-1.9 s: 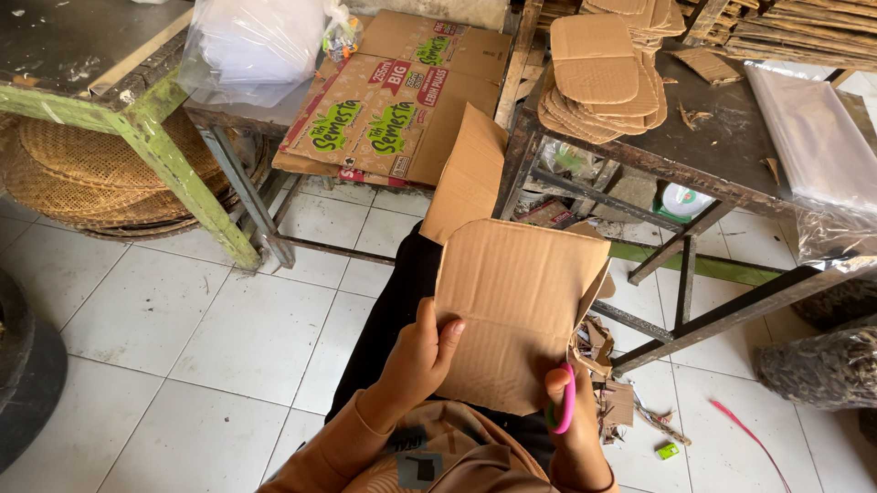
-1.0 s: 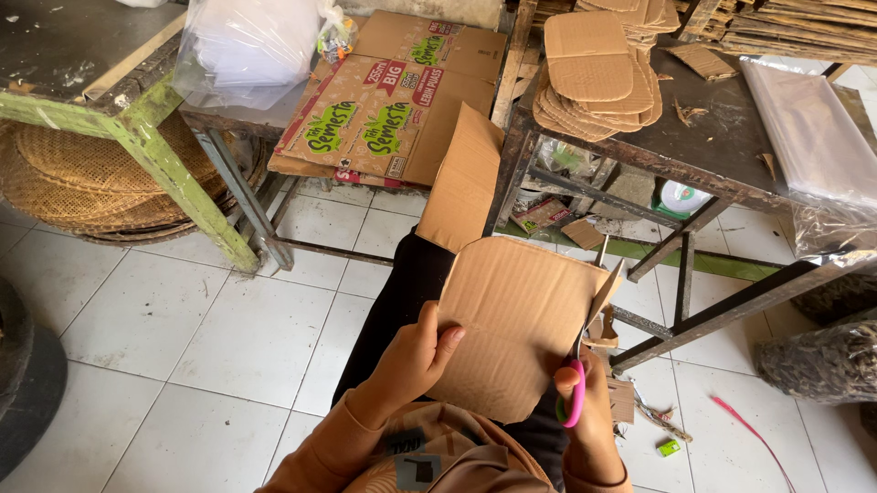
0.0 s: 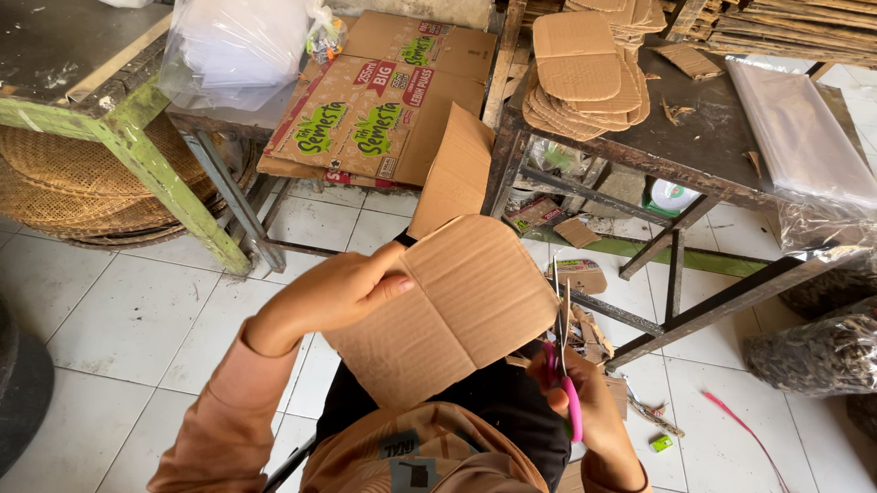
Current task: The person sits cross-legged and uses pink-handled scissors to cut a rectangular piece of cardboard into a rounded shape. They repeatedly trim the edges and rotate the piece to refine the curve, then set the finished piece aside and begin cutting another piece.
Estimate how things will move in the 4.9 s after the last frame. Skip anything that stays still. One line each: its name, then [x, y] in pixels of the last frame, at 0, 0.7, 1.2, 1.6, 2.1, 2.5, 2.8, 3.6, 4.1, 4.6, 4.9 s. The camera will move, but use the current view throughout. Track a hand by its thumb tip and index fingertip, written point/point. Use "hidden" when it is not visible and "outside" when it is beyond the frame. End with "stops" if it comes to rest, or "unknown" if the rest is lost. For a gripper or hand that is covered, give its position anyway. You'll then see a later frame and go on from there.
rounded brown cardboard piece: [441, 312] [481, 317] [452, 275] [413, 260] [413, 266] [423, 272] [425, 272] [441, 294] [449, 295] [473, 306] [463, 303]
pink-handled scissors: [562, 355] [611, 329] [572, 332] [501, 357] [511, 355] [519, 354] [519, 353] [532, 345] [541, 334] [565, 336] [562, 345]
left hand: [410, 286]/[399, 271] [419, 258]/[453, 262] [473, 331]/[483, 333] [449, 311]/[455, 306] [448, 319]/[458, 315] [455, 324]/[466, 322] [457, 324]/[468, 323] [461, 349]/[471, 346] [467, 352]/[476, 351] [479, 365]/[483, 361] [471, 354]/[457, 371]
right hand: [562, 401]/[536, 372] [561, 336]/[563, 311] [525, 336]/[517, 337] [487, 388]/[473, 361] [498, 386]/[490, 380] [503, 383]/[500, 366] [499, 371]/[499, 376] [519, 366]/[509, 367] [525, 360]/[521, 368] [541, 354]/[532, 363] [515, 370]/[517, 361]

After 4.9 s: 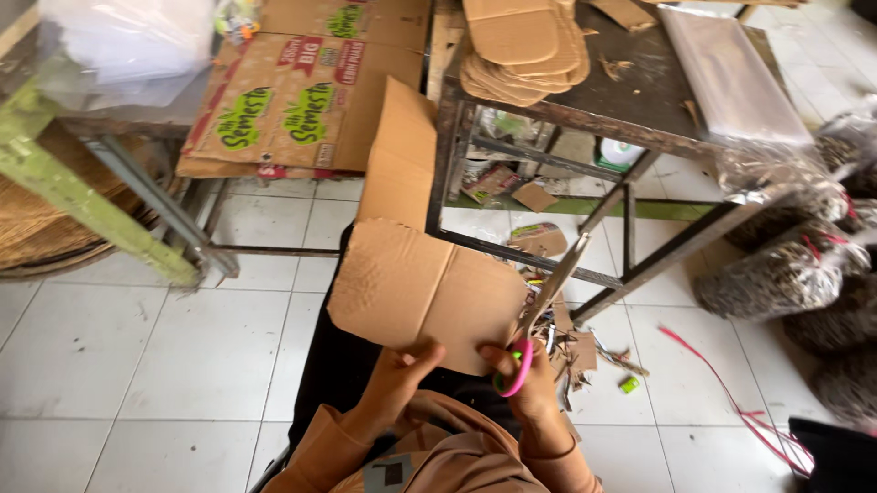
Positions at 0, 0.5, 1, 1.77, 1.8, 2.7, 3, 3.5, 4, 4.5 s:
rounded brown cardboard piece: [429, 294] [396, 280] [404, 291] [383, 268] [381, 268] [374, 264] [374, 264] [385, 270] [423, 296] [437, 317]
pink-handled scissors: [532, 323] [495, 340] [500, 343] [495, 335] [490, 336] [477, 344] [478, 338] [483, 338] [514, 329] [503, 338]
left hand: [442, 346]/[429, 364] [407, 321]/[401, 323] [409, 329]/[408, 326] [361, 306]/[371, 296] [352, 302]/[364, 290] [334, 278]/[331, 263] [334, 280]/[327, 267] [352, 281]/[338, 270] [375, 294]/[375, 285] [388, 313]/[380, 299]
right hand: [488, 354]/[489, 345] [478, 377]/[472, 350] [478, 380]/[487, 361] [470, 366]/[493, 363] [467, 366]/[491, 363] [454, 377]/[482, 359] [452, 373]/[482, 356] [459, 367]/[486, 355] [493, 361]/[491, 346] [481, 366]/[492, 354]

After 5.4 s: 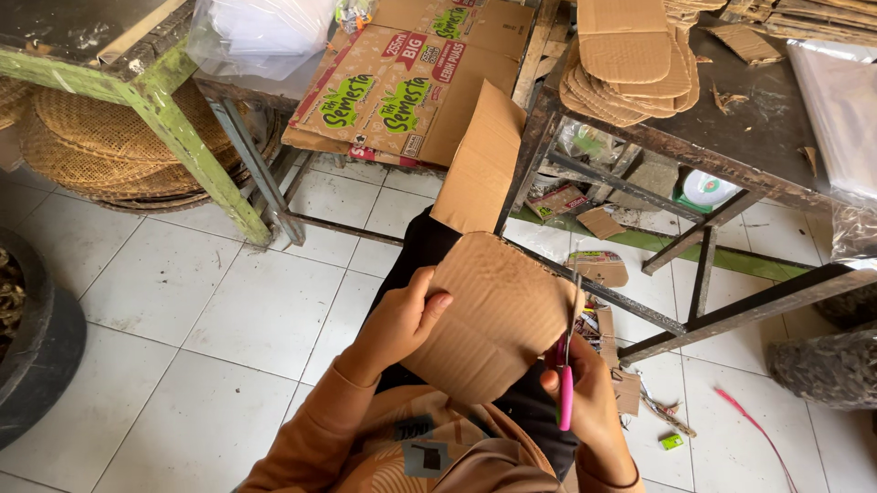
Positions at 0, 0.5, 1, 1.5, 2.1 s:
rounded brown cardboard piece: [485, 318] [474, 316] [457, 310] [469, 328] [489, 267]
pink-handled scissors: [567, 351] [568, 355] [565, 349] [602, 323] [581, 322]
left hand: [448, 298]/[439, 274] [448, 294]/[440, 265] [446, 284]/[441, 255] [462, 300]/[463, 279] [496, 315]/[493, 322]
right hand: [545, 377]/[549, 364] [546, 385]/[543, 372] [538, 374]/[560, 364] [552, 350]/[560, 333] [531, 324]/[542, 317]

